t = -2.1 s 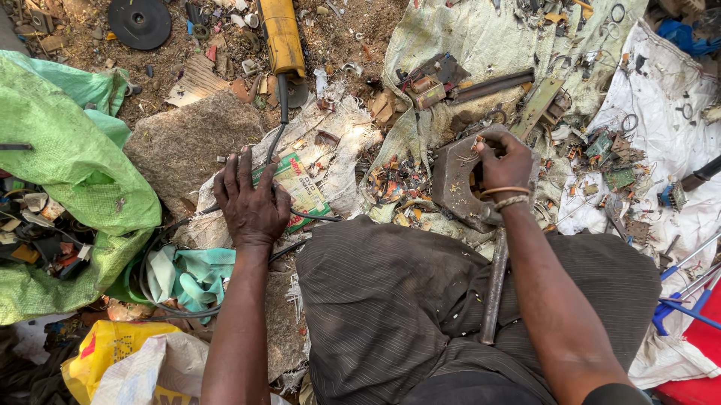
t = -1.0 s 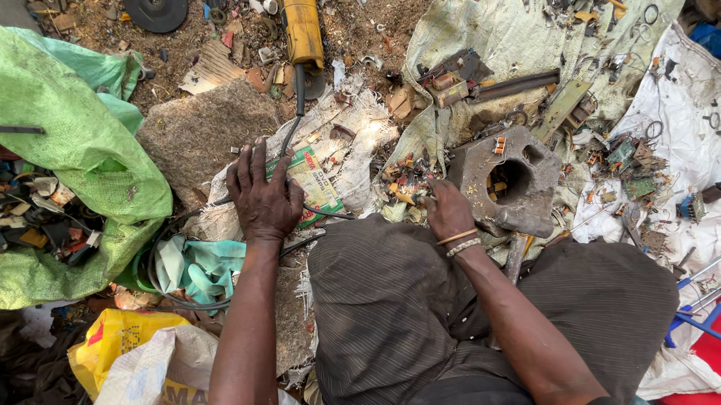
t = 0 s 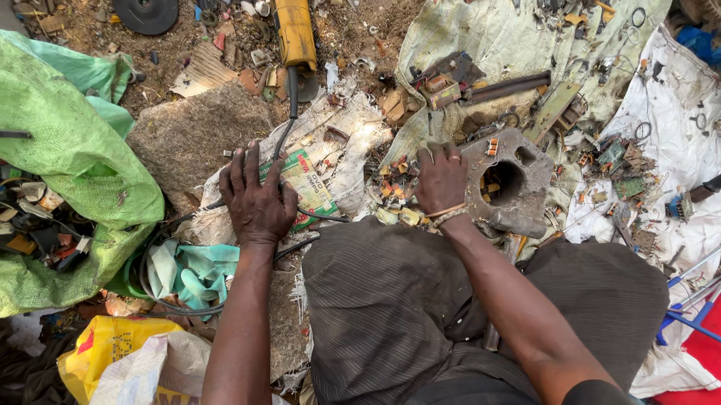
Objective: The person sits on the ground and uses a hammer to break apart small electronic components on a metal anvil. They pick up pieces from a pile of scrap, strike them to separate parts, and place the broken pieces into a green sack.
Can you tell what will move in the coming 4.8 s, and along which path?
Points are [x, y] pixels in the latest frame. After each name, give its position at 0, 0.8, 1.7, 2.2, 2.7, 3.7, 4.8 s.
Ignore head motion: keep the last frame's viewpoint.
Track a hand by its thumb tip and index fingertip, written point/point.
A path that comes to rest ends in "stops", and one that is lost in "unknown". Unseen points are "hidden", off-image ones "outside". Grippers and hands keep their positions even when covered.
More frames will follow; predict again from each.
handful of yellow and dark plastic scraps: [399, 185] [402, 184] [392, 180] [405, 158] [310, 134] hidden hidden
right hand: [421, 172]/[427, 150] [429, 170]/[431, 173] [373, 193]/[388, 164] [400, 151]/[399, 152] [301, 111]/[294, 126] [400, 188]/[409, 168] [375, 188]/[392, 182]

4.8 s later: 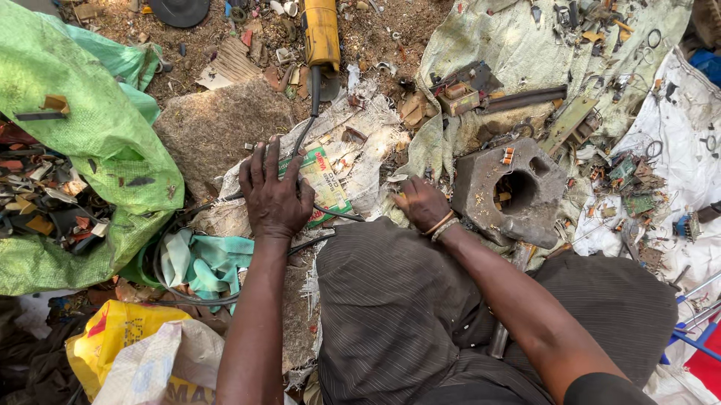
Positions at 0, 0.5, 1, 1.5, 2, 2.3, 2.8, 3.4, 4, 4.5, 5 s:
small copper coil component: [508, 156] [508, 156] [508, 156] [516, 164] [586, 222] [661, 304] [692, 368] [527, 264] [480, 237] [482, 242] [486, 235]
handful of small grey scrap fragments: [400, 191] [435, 175] [170, 159] hidden hidden hidden hidden hidden hidden hidden hidden
left hand: [303, 182]/[298, 155] [306, 181]/[300, 153] [308, 180]/[302, 152] [310, 174]/[307, 148] [379, 171]/[375, 157] [509, 307]/[499, 294] [489, 268]/[457, 268] [504, 261]/[500, 241] [474, 234]/[469, 223] [481, 239]/[476, 227] [480, 236]/[476, 225]
right hand: [389, 196]/[405, 191] [440, 152]/[435, 163] [224, 161]/[224, 111] [508, 167]/[528, 142] [591, 228]/[592, 215] [661, 305]/[661, 295] [690, 364]/[687, 349] [529, 273]/[525, 257] [513, 263]/[513, 262] [474, 257]/[473, 257] [485, 272]/[487, 269]

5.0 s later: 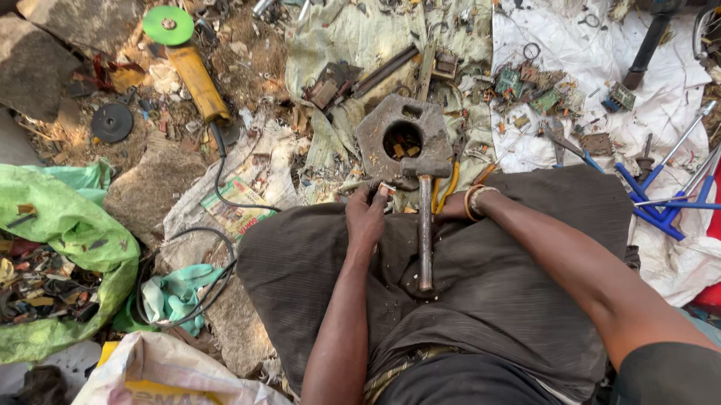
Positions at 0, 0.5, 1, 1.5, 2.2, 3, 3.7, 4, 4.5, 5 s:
metal hammer: [426, 218] [426, 224] [414, 200] [406, 198] [408, 197] [403, 193] [400, 189] [399, 196] [406, 185] [403, 194]
small copper coil component: [386, 188] [369, 178] stops
left hand: [385, 191]/[383, 186] [367, 177]/[362, 175] [365, 176]/[362, 175] [368, 178]/[364, 178] stops
right hand: [434, 225]/[444, 223] [416, 213]/[421, 213] [403, 204]/[411, 177] [402, 202]/[409, 177] [401, 208]/[409, 179] [397, 200]/[407, 170] [393, 196]/[403, 164] [399, 204]/[404, 172] [398, 192]/[409, 163] [401, 200]/[409, 170]

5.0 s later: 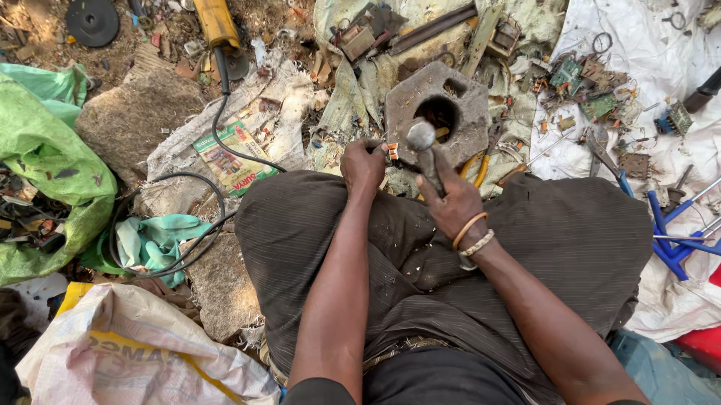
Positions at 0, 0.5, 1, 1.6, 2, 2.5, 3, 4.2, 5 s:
metal hammer: [435, 182] [447, 188] [458, 197] [445, 190] [437, 185] [434, 179] [433, 173] [435, 178] [433, 189]
left hand: [386, 148]/[381, 147] [380, 144]/[386, 136] [398, 149]/[390, 142] [395, 153]/[390, 138] [397, 157]/[389, 140] [395, 157]/[389, 142] [394, 152]/[389, 138] [393, 155]/[389, 140] [387, 156]/[385, 147]
right hand: [424, 182]/[440, 148] [435, 183]/[449, 158] [445, 180]/[453, 161] [431, 185]/[445, 157] [421, 181]/[436, 153] [419, 178]/[435, 147] [419, 168]/[436, 135] [422, 172]/[437, 139] [419, 185]/[435, 162]

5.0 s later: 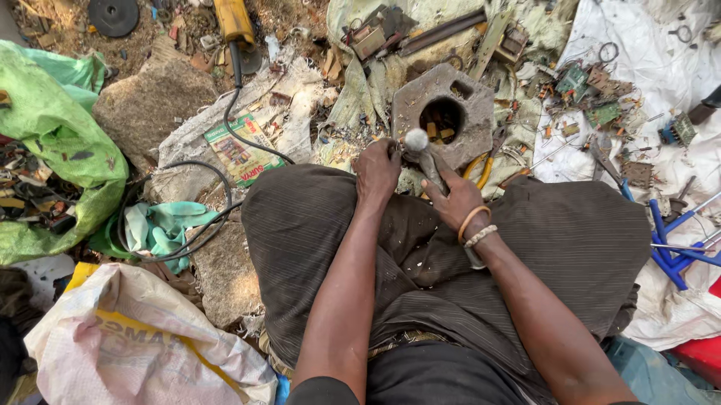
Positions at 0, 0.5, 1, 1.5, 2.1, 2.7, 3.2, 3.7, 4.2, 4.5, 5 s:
metal hammer: [437, 185] [437, 172] [442, 166] [445, 174] [457, 190] [469, 200] [470, 201] [456, 185] [462, 191] [477, 193] [505, 187]
small copper coil component: [400, 150] [394, 142] [398, 142] [400, 147] hidden hidden [396, 148] [398, 141] [399, 138] [392, 132] [430, 164]
left hand: [393, 152]/[391, 143] [393, 147]/[389, 137] [390, 148]/[388, 141] [391, 154]/[388, 150] [390, 140]/[393, 140] [374, 170]/[372, 167] [394, 151]/[385, 151] [393, 147]/[388, 142] [394, 147]/[384, 128] [386, 141]/[381, 125] [420, 169]/[416, 151]
right hand: [424, 179]/[440, 158] [424, 168]/[439, 137] [425, 164]/[440, 131] [429, 176]/[445, 147] [446, 178]/[453, 159] [460, 175]/[452, 165] [461, 174]/[453, 169] [439, 178]/[448, 155] [450, 176]/[446, 168] [463, 191]/[469, 185] [435, 250]/[433, 224]

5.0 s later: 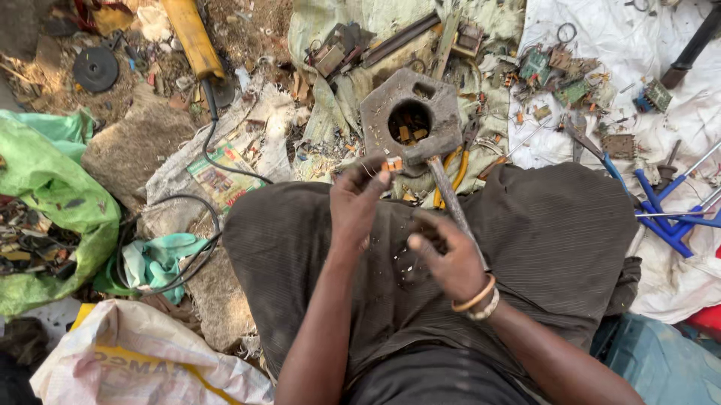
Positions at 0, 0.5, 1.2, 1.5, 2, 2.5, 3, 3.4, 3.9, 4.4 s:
small copper coil component: [393, 164] [422, 193] [416, 208] [414, 205] [435, 190] [438, 188] [427, 194] [421, 199] [424, 188] [400, 177]
left hand: [384, 171]/[379, 154] [412, 192]/[404, 178] [318, 139]/[324, 145] [318, 119]/[323, 125] [423, 200]/[419, 190] [425, 198]/[418, 186] [416, 196]/[410, 190] [391, 169]/[385, 171] [380, 157]/[369, 146] [395, 176]/[403, 172]
right hand: [407, 246]/[405, 223] [424, 202]/[419, 193] [421, 215]/[412, 216] [424, 211]/[412, 212] [443, 196]/[437, 183] [442, 194]/[436, 180] [433, 197]/[426, 190] [427, 200]/[422, 196] [432, 194]/[429, 186] [447, 206]/[451, 173]

